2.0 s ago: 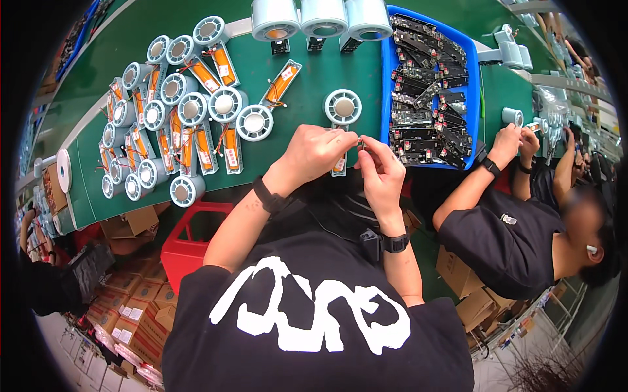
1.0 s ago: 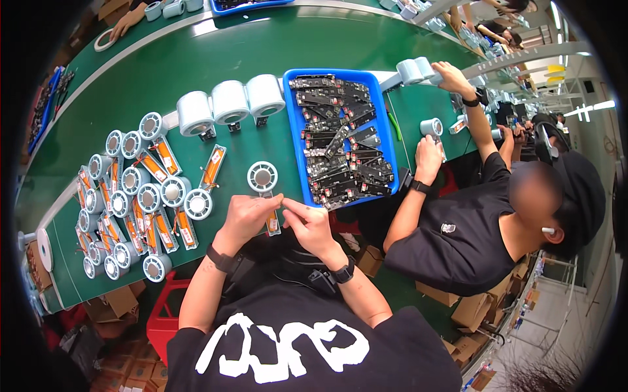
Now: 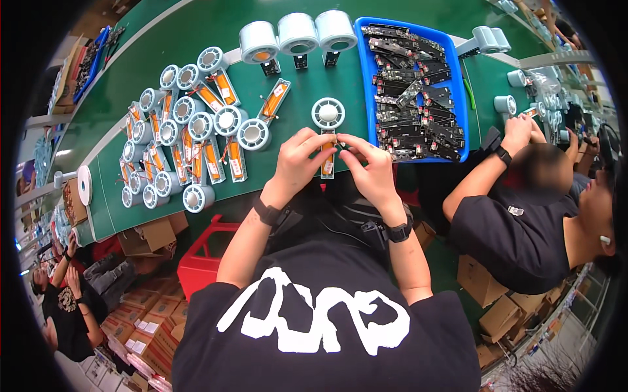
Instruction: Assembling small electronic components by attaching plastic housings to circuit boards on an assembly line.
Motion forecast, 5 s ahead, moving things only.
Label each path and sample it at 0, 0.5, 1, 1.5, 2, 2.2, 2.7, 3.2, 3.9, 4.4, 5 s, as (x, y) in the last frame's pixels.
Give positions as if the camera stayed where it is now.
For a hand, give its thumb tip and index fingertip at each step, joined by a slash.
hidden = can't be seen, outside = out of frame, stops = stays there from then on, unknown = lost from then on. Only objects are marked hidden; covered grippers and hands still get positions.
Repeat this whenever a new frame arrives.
left hand: (332, 152)/(330, 137) (322, 144)/(323, 135) (321, 139)/(320, 133) (319, 137)/(320, 131) (316, 144)/(319, 136) (326, 143)/(326, 135) (326, 137)/(324, 132) (323, 140)/(322, 130) (323, 153)/(330, 131) stops
right hand: (344, 152)/(340, 135) (335, 153)/(333, 138) (337, 141)/(338, 134) (340, 141)/(341, 138) (336, 147)/(338, 138) (343, 142)/(344, 135) (341, 145)/(342, 138) (336, 146)/(341, 137) (343, 151)/(343, 131) (338, 154)/(339, 133) (336, 153)/(335, 134)

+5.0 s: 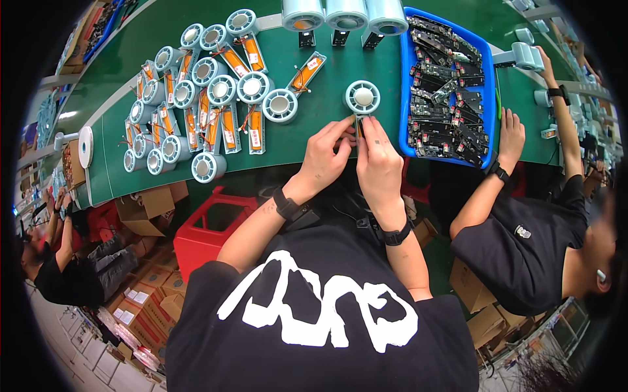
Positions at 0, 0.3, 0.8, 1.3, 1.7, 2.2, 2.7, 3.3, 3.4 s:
light blue handheld fan housing: (361, 112) (363, 111) (362, 113) (365, 112) (397, 99) outside outside hidden hidden
black circuit board: (360, 128) (359, 127) (363, 127) (369, 140) (395, 120) outside hidden hidden hidden
left hand: (347, 137)/(355, 118) (346, 140)/(357, 118) (362, 129)/(364, 127) (369, 124)/(369, 121) (376, 113)/(374, 118) (371, 121)/(358, 127) (366, 114)/(351, 120) (349, 104)/(324, 114) (347, 104)/(322, 115)
right hand: (363, 137)/(366, 117) (360, 135)/(366, 116) (360, 139)/(370, 117) (361, 160)/(362, 146) (390, 141)/(380, 137) outside/(433, 0) outside (473, 238)/(471, 234) (473, 237)/(472, 234)

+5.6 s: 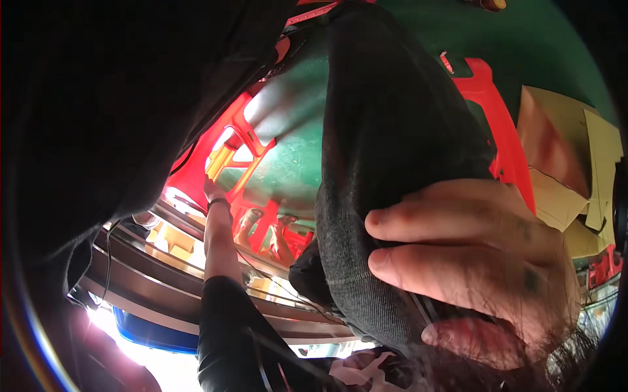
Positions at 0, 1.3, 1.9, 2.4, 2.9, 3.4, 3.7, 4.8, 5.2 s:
black smartphone: hidden (220, 213) (227, 216) (230, 218) (237, 223) (234, 224) (232, 217) (221, 230) (221, 230)
left hand: (191, 181)/(194, 179) (223, 205)/(229, 216) (230, 208)/(244, 224) (233, 208)/(245, 226) (235, 209)/(238, 235) (229, 213)/(238, 230) (229, 207)/(238, 222) (256, 204)/(256, 208) (318, 294)/(325, 305)
right hand: (418, 361)/(397, 280) (350, 273)/(283, 106) (318, 261)/(259, 85) (418, 221)/(312, 46) (448, 219)/(320, 25) (433, 212)/(316, 29) (414, 215)/(308, 27) (477, 216)/(332, 44) (484, 192)/(416, 77)

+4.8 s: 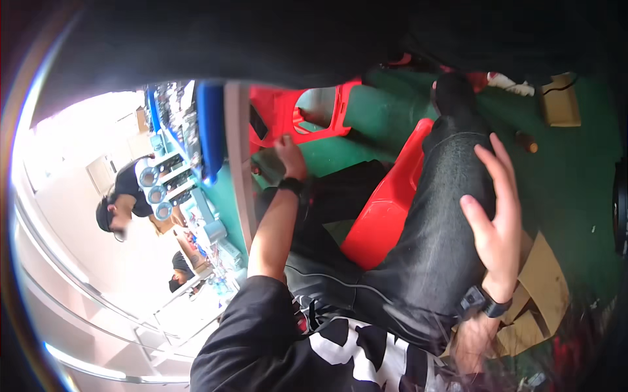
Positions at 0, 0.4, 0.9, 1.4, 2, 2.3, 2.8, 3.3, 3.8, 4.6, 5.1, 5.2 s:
black smartphone: (257, 122) (257, 122) (257, 122) (257, 122) (257, 122) (257, 122) (257, 122) (251, 83) (250, 87) (267, 135) (264, 121) (269, 117)
left hand: (294, 135)/(287, 137) (310, 217)/(299, 230) (270, 235)/(264, 251) (256, 233)/(262, 243) (232, 277)/(241, 281) (238, 264)/(248, 265) (311, 273)/(321, 275) (311, 263)/(317, 263) (316, 251)/(322, 251) stops
right hand: (474, 199)/(481, 149) (466, 212)/(482, 166) (346, 210)/(335, 180) (332, 241)/(326, 230) (305, 320)/(297, 316) (312, 305)/(311, 295) (298, 79)/(288, 73) (258, 73)/(253, 65) (269, 65)/(266, 59) (287, 99)/(254, 87) (285, 86)/(259, 73) (289, 83)/(265, 70)

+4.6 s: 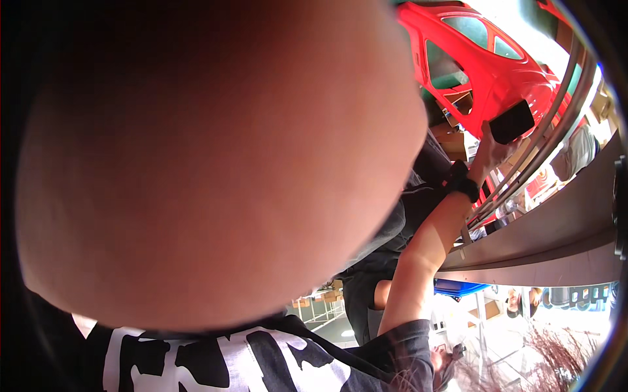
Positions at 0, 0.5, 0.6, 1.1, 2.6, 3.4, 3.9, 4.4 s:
left hand: (327, 135)/(314, 109) (318, 157)/(308, 128) (320, 158)/(312, 131) (312, 170)/(308, 142) (289, 183)/(297, 151) (268, 182)/(281, 146) (251, 195)/(269, 155) (251, 172)/(262, 131)
right hand: (485, 119)/(519, 135) (487, 121)/(513, 136) (484, 119)/(507, 130) (486, 139)/(494, 133) (487, 138)/(496, 130) (490, 116)/(508, 128) (493, 118)/(510, 129) (488, 139)/(496, 133)

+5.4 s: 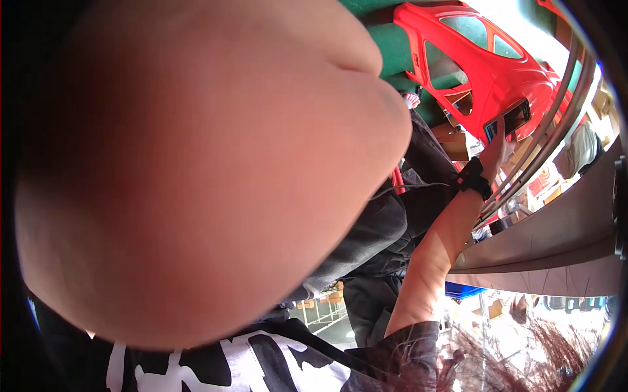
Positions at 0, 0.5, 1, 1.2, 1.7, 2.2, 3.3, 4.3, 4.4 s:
red plastic stool: (308, 184) (308, 184) (308, 184) (308, 184) (285, 162) (258, 127) (430, 242) stops
left hand: (249, 175)/(247, 135) (241, 198)/(226, 163) unknown
right hand: (499, 117)/(511, 126) (495, 112)/(507, 123) (391, 214)/(402, 197) (367, 323)/(386, 316) (289, 172)/(325, 131) (260, 115)/(271, 93) (402, 267)/(417, 242) (457, 293)/(470, 289) (457, 291)/(469, 287)

